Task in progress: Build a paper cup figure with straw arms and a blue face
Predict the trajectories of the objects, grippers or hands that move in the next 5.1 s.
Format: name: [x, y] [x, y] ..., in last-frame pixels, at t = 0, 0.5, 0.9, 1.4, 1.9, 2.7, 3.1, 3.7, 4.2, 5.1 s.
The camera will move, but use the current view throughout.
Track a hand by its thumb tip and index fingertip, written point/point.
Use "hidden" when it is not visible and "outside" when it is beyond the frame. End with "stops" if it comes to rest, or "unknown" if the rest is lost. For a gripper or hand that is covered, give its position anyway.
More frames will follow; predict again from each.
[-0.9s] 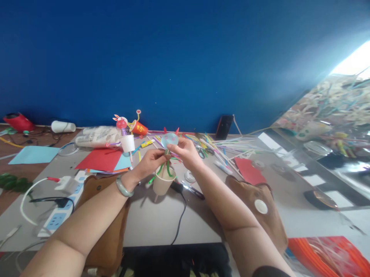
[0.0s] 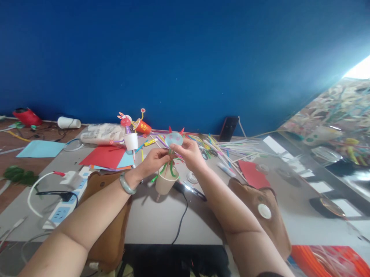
paper cup figure with blue face and green straw arms: [166, 177] [165, 176] [159, 160] [160, 159] [161, 159] [160, 155] stops
left hand: [176, 155]/[175, 160] [174, 152]/[174, 157] [160, 136]/[162, 138] [166, 143]/[164, 143] [165, 144]/[165, 143] [164, 143]/[163, 142] [162, 142]/[161, 140] [162, 140]/[161, 140] stops
right hand: [169, 144]/[171, 147] [168, 143]/[169, 147] [162, 160]/[164, 138] [159, 163]/[159, 150] [160, 161]/[161, 148] [163, 162]/[165, 144] [170, 152]/[168, 153] [168, 153]/[168, 156] [167, 152]/[165, 152] [168, 150]/[166, 148]

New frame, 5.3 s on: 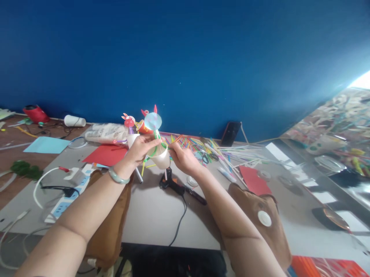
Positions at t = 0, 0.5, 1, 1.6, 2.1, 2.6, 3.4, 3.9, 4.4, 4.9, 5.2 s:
paper cup figure with blue face and green straw arms: [160, 154] [170, 139] [169, 139] [168, 139] [165, 140] [163, 142] [169, 141] [163, 144] [162, 144] [163, 145] [165, 148]
left hand: [165, 139]/[163, 140] [164, 141]/[157, 135] [160, 136]/[158, 134] [150, 130]/[150, 133] [146, 129]/[147, 132] [145, 129]/[145, 132] [153, 130]/[157, 135] [158, 133]/[152, 137] [162, 138]/[150, 137] [163, 141]/[154, 140] [166, 143]/[155, 141]
right hand: [169, 150]/[167, 149] [180, 141]/[178, 139] [179, 143]/[177, 141] [178, 143]/[176, 140] [177, 144]/[174, 140] [176, 146]/[172, 142] [181, 143]/[175, 140] [175, 145]/[170, 143] [176, 142]/[180, 141] [178, 140]/[177, 140] [179, 143]/[176, 143]

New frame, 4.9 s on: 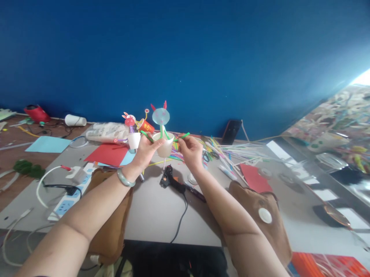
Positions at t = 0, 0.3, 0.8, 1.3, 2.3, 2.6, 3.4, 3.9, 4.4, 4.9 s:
paper cup figure with blue face and green straw arms: [164, 143] [166, 146] [165, 144] [165, 144] [175, 143] [174, 143] [171, 144] [172, 143] [170, 145] [172, 142]
left hand: [164, 139]/[155, 139] [167, 141]/[156, 140] [163, 137]/[153, 139] [163, 138]/[154, 140] [157, 131]/[156, 131] [159, 132]/[158, 132] [159, 131]/[157, 134] [157, 131]/[157, 133] [158, 132]/[159, 133] [158, 135]/[157, 132]
right hand: [179, 139]/[178, 139] [180, 141]/[177, 142] [177, 138]/[180, 139] [173, 140]/[175, 136] [175, 143]/[179, 131] [174, 145]/[177, 131] [171, 150]/[175, 134] [172, 147]/[176, 132] [169, 151]/[172, 135] [172, 147]/[175, 131]

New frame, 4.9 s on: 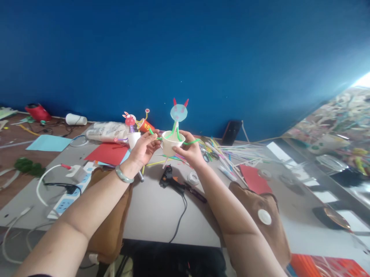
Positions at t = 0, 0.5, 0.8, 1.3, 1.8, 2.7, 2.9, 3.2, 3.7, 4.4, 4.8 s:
paper cup figure with blue face and green straw arms: [172, 142] [171, 143] [169, 145] [168, 145] [167, 146] [169, 145] [169, 144] [169, 145] [169, 144] [167, 143] [163, 141]
left hand: [158, 134]/[157, 132] [156, 131]/[157, 131] [159, 132]/[159, 133] [158, 133]/[154, 136] [158, 132]/[163, 133] [154, 132]/[154, 135] [154, 131]/[153, 135] [155, 131]/[153, 135] [156, 129]/[153, 134] [169, 145]/[168, 136] [167, 141]/[164, 135]
right hand: [172, 147]/[175, 131] [172, 148]/[174, 132] [170, 151]/[171, 133] [170, 151]/[171, 135] [168, 152]/[170, 137] [169, 151]/[171, 135] [169, 150]/[172, 134] [170, 149]/[171, 134] [170, 149]/[172, 134] [170, 150]/[170, 134] [177, 138]/[178, 140]

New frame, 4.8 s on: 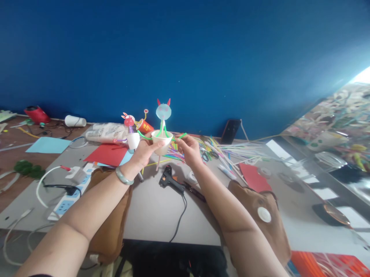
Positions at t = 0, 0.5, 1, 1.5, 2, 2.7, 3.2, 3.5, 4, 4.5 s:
paper cup figure with blue face and green straw arms: [162, 141] [162, 141] [172, 152] [171, 155] [167, 150] [157, 141] [156, 142] [155, 141] [160, 144] [161, 147]
left hand: [166, 141]/[163, 135] [166, 143]/[163, 131] [172, 158]/[174, 144] [175, 157]/[177, 146] [163, 136]/[170, 137] [150, 130]/[158, 133] [147, 131]/[157, 134] [146, 130]/[157, 132] [159, 134]/[159, 137] [167, 147]/[165, 142]
right hand: [176, 138]/[177, 140] [175, 139]/[176, 139] [186, 138]/[181, 140] [177, 146]/[178, 147] [182, 135]/[181, 141] [227, 156]/[224, 139] [263, 205]/[258, 200] [239, 201]/[233, 195] [200, 192]/[194, 189] [177, 192]/[179, 185]

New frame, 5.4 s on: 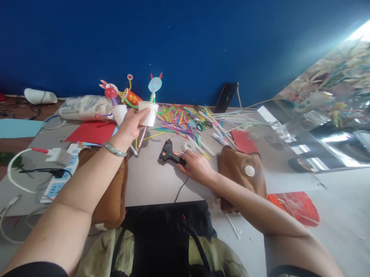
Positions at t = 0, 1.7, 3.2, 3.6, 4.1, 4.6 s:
paper cup figure with blue face and green straw arms: [148, 113] [164, 132] stops
light blue craft knife: [219, 139] [219, 139] [219, 139] [215, 135] [187, 139] [179, 148]
short yellow straw piece: hidden [145, 115] [147, 114] [148, 111] [171, 135] hidden
left hand: [151, 108]/[147, 108] [140, 120]/[141, 122] [145, 120]/[144, 119] [153, 115]/[147, 111] [170, 139]/[168, 137] [172, 157]/[177, 159]
right hand: [178, 163]/[180, 160] [182, 165]/[186, 159] [214, 138]/[215, 137] [213, 134]/[217, 137] [184, 135]/[187, 141] [174, 152]/[178, 149]

